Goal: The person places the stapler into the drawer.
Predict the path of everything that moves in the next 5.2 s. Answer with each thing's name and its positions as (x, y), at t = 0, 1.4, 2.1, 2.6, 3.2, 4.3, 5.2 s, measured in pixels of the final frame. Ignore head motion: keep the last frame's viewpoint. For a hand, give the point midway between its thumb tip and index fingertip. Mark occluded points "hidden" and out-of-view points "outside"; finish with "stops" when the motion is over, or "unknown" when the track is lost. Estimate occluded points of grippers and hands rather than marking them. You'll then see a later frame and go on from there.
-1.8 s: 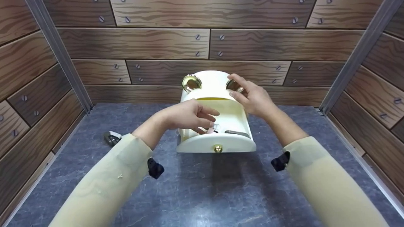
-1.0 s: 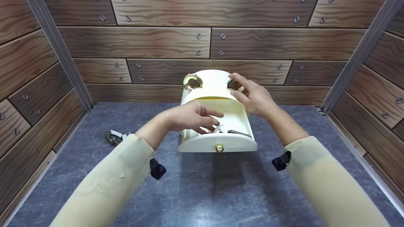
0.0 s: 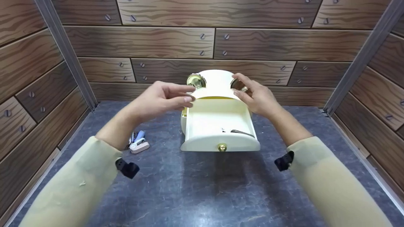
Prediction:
pink and white mini stapler: (140, 146) (140, 146) (140, 146) (140, 146) (144, 145) (149, 148) (155, 130)
left hand: (199, 100) (130, 123) (135, 143) (142, 147) (146, 148) (156, 147) (161, 130)

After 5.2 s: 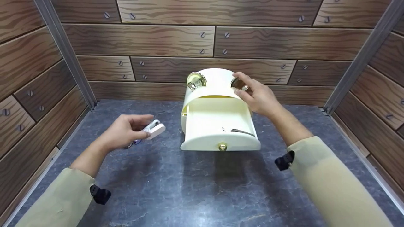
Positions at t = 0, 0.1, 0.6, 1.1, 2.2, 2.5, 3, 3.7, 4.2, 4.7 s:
pink and white mini stapler: (155, 129) (158, 125) (185, 120) (198, 124) (199, 130) (195, 133) hidden hidden hidden hidden
left hand: (160, 129) (164, 125) (190, 119) (204, 122) (207, 133) (206, 134) (206, 131) (179, 110) (146, 108) (128, 120)

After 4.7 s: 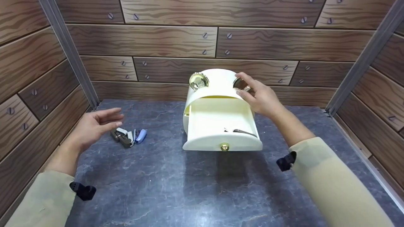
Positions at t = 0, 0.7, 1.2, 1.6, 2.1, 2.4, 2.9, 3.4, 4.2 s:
dark olive and white mini stapler: (127, 140) (127, 140) (127, 139) (128, 139) (134, 147) (134, 147) (134, 148) (132, 151) (141, 126)
left hand: (131, 120) (131, 139) (132, 140) (133, 140) (137, 146) (138, 145) (140, 146) (139, 148) (146, 125)

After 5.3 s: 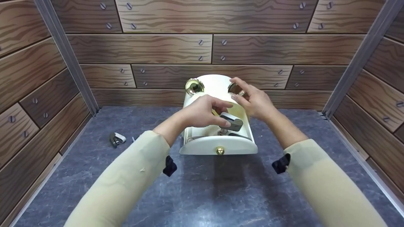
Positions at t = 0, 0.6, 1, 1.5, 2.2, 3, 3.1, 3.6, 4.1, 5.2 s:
dark olive and white mini stapler: (232, 122) (238, 124) (237, 126) (238, 129) stops
left hand: (236, 118) (243, 121) (241, 124) (243, 128) (191, 110) (144, 129) (143, 132) (145, 135) (146, 137) (144, 139)

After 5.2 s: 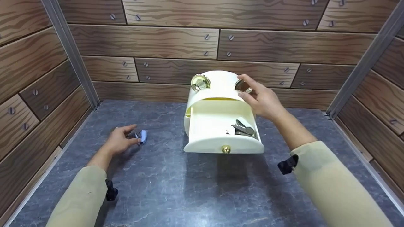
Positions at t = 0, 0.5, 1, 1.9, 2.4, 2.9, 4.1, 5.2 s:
blue mini stapler: (142, 137) (143, 138) (145, 143) (146, 145) (149, 140) (179, 117) (221, 121) (221, 124)
left hand: (147, 134) (147, 138) (147, 144) (152, 143) (156, 137) (183, 117) (228, 120) (197, 107)

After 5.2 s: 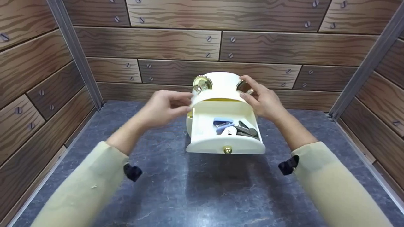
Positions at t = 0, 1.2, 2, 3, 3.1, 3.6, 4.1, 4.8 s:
dark olive and white mini stapler: (122, 132) (122, 132) (121, 133) (128, 138) (132, 136) (163, 116) (197, 114) (203, 122)
left hand: (199, 107) (126, 125) (129, 133) (136, 138) (139, 135) (169, 118) (202, 114) (212, 122)

